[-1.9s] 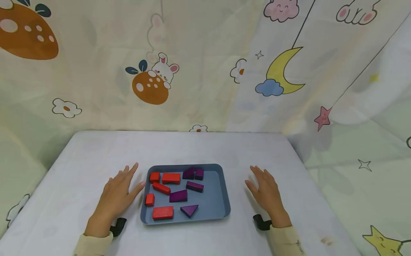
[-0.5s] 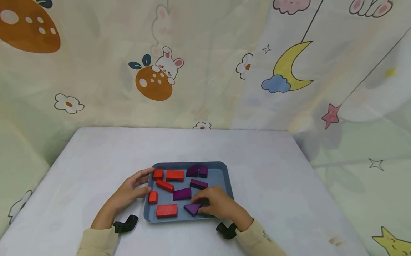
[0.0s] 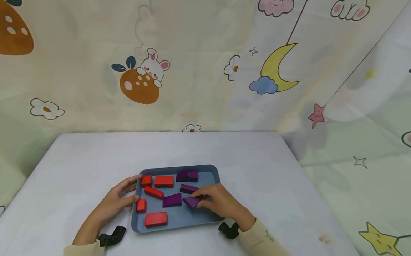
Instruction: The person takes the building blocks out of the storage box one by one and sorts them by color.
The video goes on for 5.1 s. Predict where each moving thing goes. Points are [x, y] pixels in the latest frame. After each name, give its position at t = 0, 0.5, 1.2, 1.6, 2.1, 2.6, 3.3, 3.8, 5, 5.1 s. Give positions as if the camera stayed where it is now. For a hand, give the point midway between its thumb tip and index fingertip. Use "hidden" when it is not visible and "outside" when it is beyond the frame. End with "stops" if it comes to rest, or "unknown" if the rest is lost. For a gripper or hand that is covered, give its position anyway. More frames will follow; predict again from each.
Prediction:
purple triangular block: [191, 202] [221, 175] [230, 167] [229, 167] [228, 164] stops
narrow purple bar block: [189, 188] [189, 188] [189, 188] [189, 188] [189, 188] [189, 188] [188, 188] [193, 181] [243, 160] [245, 160]
right hand: [195, 203] [225, 177] [234, 168] [235, 166] [230, 165] [210, 173] [191, 191] [196, 184] [248, 161] [250, 161]

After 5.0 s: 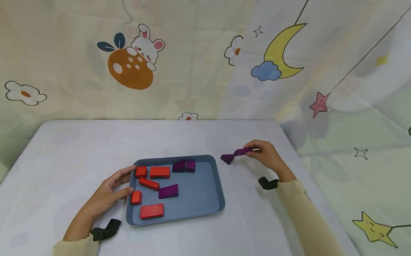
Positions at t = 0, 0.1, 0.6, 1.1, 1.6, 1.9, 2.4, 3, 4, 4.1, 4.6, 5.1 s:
small purple cube block: [191, 166] [191, 166] [191, 166] [191, 166] [191, 166] [191, 166] [191, 166] [191, 166] [198, 161] [201, 158] [230, 150] [252, 147]
right hand: [247, 152] [249, 152] [251, 154] [252, 153] [248, 149] [237, 149] [213, 150] [194, 162] [198, 161] [203, 159] [233, 151] [256, 146]

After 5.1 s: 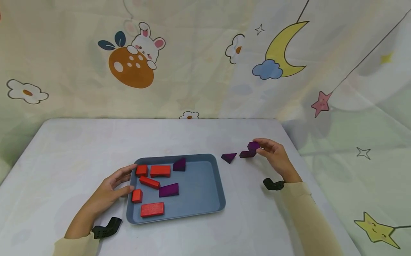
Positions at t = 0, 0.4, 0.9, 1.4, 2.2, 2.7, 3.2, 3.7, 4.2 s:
small purple cube block: [253, 146] [263, 148] [262, 152] stops
right hand: [257, 145] [267, 146] [266, 151] [267, 148] [242, 149] [218, 151] [192, 157] [184, 165] [191, 159]

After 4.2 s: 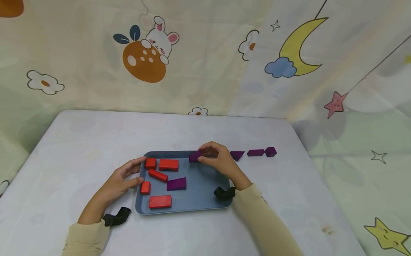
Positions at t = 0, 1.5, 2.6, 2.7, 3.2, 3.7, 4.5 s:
purple wedge block: [195, 156] [281, 145] [283, 150] stops
right hand: [200, 155] [287, 141] [292, 144] [291, 143] [274, 146] [250, 159] [204, 176]

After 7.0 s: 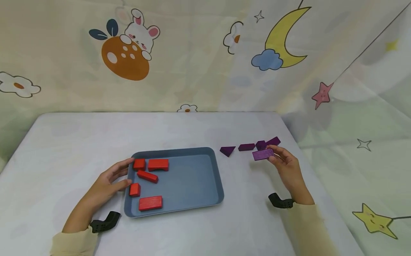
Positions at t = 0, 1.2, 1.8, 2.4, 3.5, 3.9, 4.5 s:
wide purple block: [263, 154] [286, 142] [285, 142] hidden [284, 144] stops
right hand: [271, 152] [292, 139] [295, 140] [277, 140] [205, 165] [175, 182] [152, 201]

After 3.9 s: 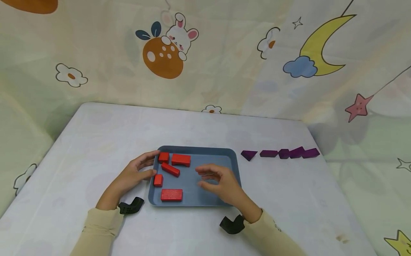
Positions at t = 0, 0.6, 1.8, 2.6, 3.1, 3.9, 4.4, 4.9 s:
red rectangular block: [172, 195] [171, 195] [242, 165] [255, 169] stops
right hand: [199, 178] [175, 194] [249, 167] [260, 170] [264, 167] [230, 158] [203, 155] [183, 162]

